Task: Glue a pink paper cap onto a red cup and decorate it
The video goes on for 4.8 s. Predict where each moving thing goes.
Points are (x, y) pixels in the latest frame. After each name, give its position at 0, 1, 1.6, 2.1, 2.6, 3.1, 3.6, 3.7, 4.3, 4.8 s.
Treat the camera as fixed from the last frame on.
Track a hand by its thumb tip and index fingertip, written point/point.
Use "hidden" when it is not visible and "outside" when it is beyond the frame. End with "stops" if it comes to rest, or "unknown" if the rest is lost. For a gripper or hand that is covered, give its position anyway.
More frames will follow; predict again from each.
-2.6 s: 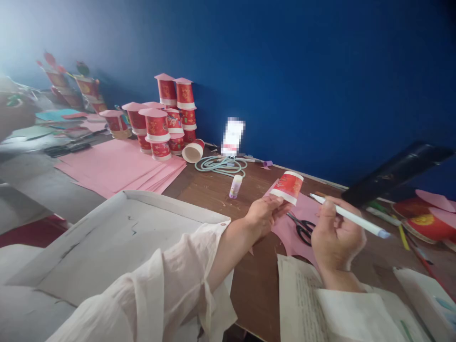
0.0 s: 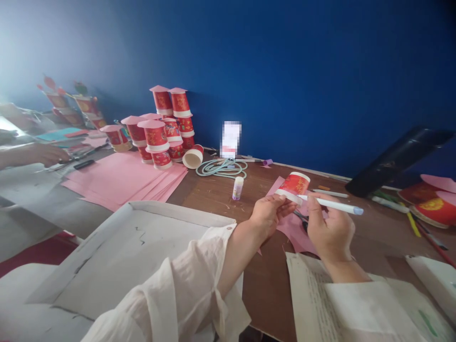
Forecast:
white marker pen with blue end: (331, 204) (328, 203) (328, 203) (341, 206) (338, 206) (341, 206) (337, 207) (337, 207) (329, 205) (328, 204)
right hand: (310, 199)/(305, 198) (308, 199)/(304, 199) (308, 200)/(304, 200) (319, 199)/(317, 195) (317, 200)/(313, 196) (318, 199)/(315, 195) (315, 200)/(311, 197) (315, 200)/(310, 197) (308, 200)/(304, 200) (308, 200)/(304, 200)

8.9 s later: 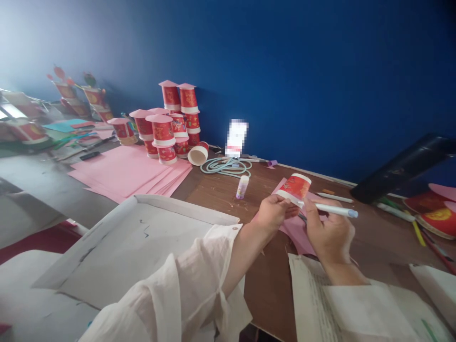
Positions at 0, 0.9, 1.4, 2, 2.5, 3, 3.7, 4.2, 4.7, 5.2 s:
left hand: (293, 197)/(290, 202) (295, 198)/(290, 203) (299, 198)/(291, 203) (295, 201)/(292, 203) (299, 200)/(290, 204) (301, 202)/(291, 206) (301, 202)/(292, 206) (297, 202)/(291, 205) (293, 202)/(292, 204) (294, 201)/(295, 202)

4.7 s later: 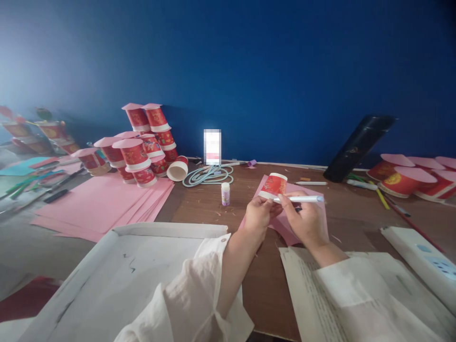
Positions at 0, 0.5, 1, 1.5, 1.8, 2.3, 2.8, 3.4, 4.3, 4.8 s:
red paper cup: (274, 186) (273, 186) (271, 186) (271, 186) (271, 183) (270, 177) (277, 177) stops
white marker pen with blue end: (299, 199) (306, 198) (299, 198) (313, 197) (313, 200) (305, 202) stops
left hand: (274, 197)/(273, 200) (274, 197)/(276, 198) (273, 197)/(272, 198) (270, 197)/(270, 200) (271, 194)/(269, 199) (272, 191)/(270, 194) (279, 193)/(280, 196) stops
right hand: (281, 196)/(283, 199) (286, 194)/(287, 196) (282, 196)/(282, 197) (296, 189)/(296, 188) (299, 189)/(296, 183) (289, 190)/(290, 189) (288, 192)/(291, 186) (286, 194)/(290, 187) stops

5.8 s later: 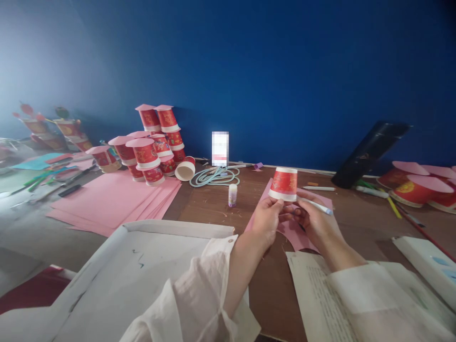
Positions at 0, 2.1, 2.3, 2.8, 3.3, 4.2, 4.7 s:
white marker pen with blue end: (315, 205) (315, 206) (315, 206) (315, 206) (315, 205) (327, 210) (311, 207)
left hand: (286, 198)/(287, 201) (290, 195)/(289, 201) (290, 196)/(289, 200) (289, 195)/(289, 198) (286, 196)/(288, 196) (286, 193)/(289, 195) (270, 184)/(272, 184)

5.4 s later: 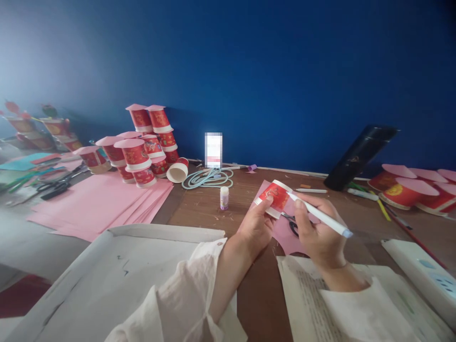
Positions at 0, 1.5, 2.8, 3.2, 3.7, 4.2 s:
white marker pen with blue end: (320, 216) (316, 212) (317, 211) (315, 211) (311, 211) (306, 212)
right hand: (299, 202)/(297, 196) (297, 201)/(295, 195) (298, 201)/(296, 193) (296, 200)/(293, 195) (293, 201)/(292, 197) (288, 203)/(289, 199)

